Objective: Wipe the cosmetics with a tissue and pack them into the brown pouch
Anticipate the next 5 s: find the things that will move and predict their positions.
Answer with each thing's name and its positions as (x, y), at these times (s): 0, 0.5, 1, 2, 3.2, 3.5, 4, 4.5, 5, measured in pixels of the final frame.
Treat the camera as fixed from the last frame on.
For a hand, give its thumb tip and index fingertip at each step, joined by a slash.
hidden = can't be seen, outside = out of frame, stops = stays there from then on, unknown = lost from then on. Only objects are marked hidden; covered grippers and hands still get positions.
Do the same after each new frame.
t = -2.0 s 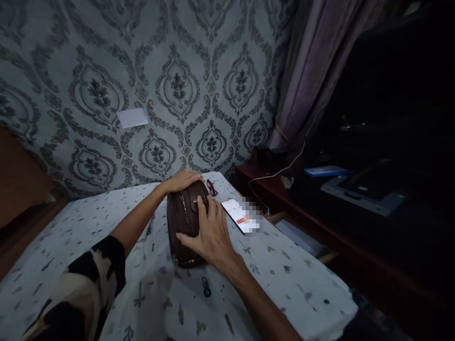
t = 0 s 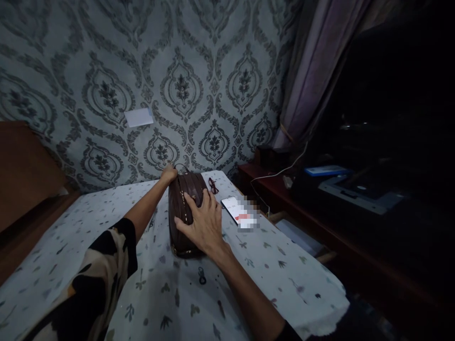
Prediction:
left hand: (180, 170)/(177, 168) (196, 171)/(189, 170) (193, 167)/(190, 170) (195, 170)/(189, 169) (180, 171)/(178, 174) (177, 169)/(178, 173) (175, 168)/(178, 170) (188, 168)/(187, 169) (194, 171)/(190, 172)

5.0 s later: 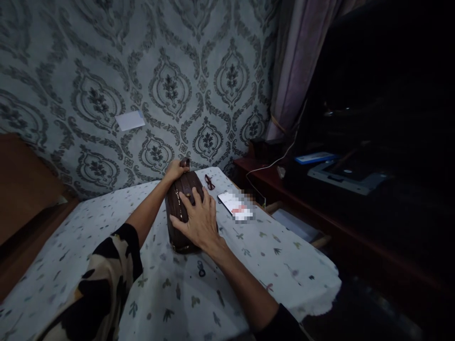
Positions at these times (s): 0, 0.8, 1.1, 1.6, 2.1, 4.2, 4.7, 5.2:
left hand: (188, 169)/(185, 170) (187, 168)/(183, 170) (175, 172)/(169, 175) (172, 172)/(171, 176) (184, 172)/(182, 172) (173, 176)/(170, 180) (177, 178)/(173, 183) (195, 174)/(192, 176)

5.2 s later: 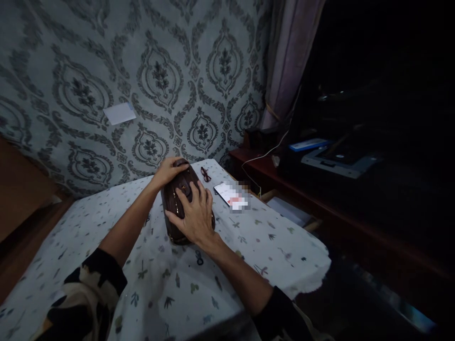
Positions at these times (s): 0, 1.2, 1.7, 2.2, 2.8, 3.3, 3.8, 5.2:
left hand: (190, 166)/(187, 168) (178, 171)/(174, 172) (171, 173)/(168, 176) (171, 177)/(168, 181) (172, 181)/(169, 184) (171, 177)/(168, 182) (173, 181)/(170, 183) (189, 174)/(185, 176)
right hand: (167, 210)/(177, 189) (169, 211)/(177, 193) (169, 211)/(175, 196) (169, 212)/(175, 195) (169, 212)/(175, 194) (169, 211)/(175, 195) (170, 212)/(176, 195) (180, 222)/(187, 201)

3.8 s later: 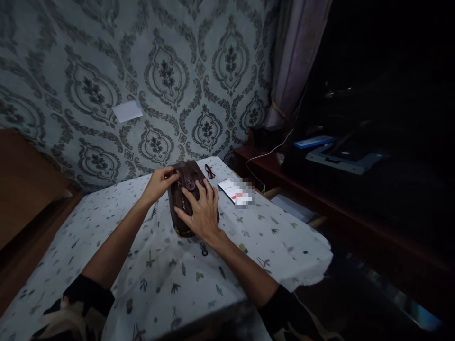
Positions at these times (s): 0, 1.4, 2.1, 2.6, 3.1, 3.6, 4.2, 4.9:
left hand: (179, 176)/(177, 178) (194, 170)/(191, 172) (196, 170)/(191, 173) (196, 170)/(192, 173) (198, 172)/(191, 175) (187, 173)/(186, 172) (178, 178)/(175, 183) (183, 184)/(182, 183)
right hand: (177, 206)/(182, 189) (186, 215)/(193, 195) (187, 214)/(193, 195) (187, 214)/(193, 195) (187, 214)/(193, 195) (189, 210)/(202, 189) stops

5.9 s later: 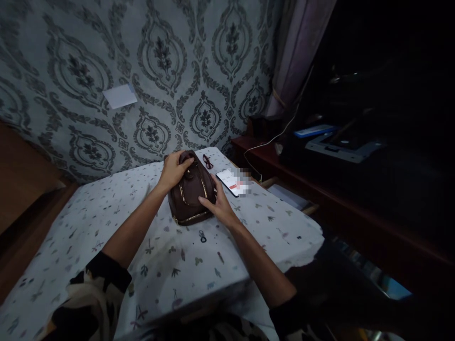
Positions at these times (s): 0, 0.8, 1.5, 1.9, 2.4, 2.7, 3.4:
left hand: (193, 159)/(190, 163) (194, 161)/(189, 165) (195, 165)/(190, 167) (180, 171)/(175, 176) stops

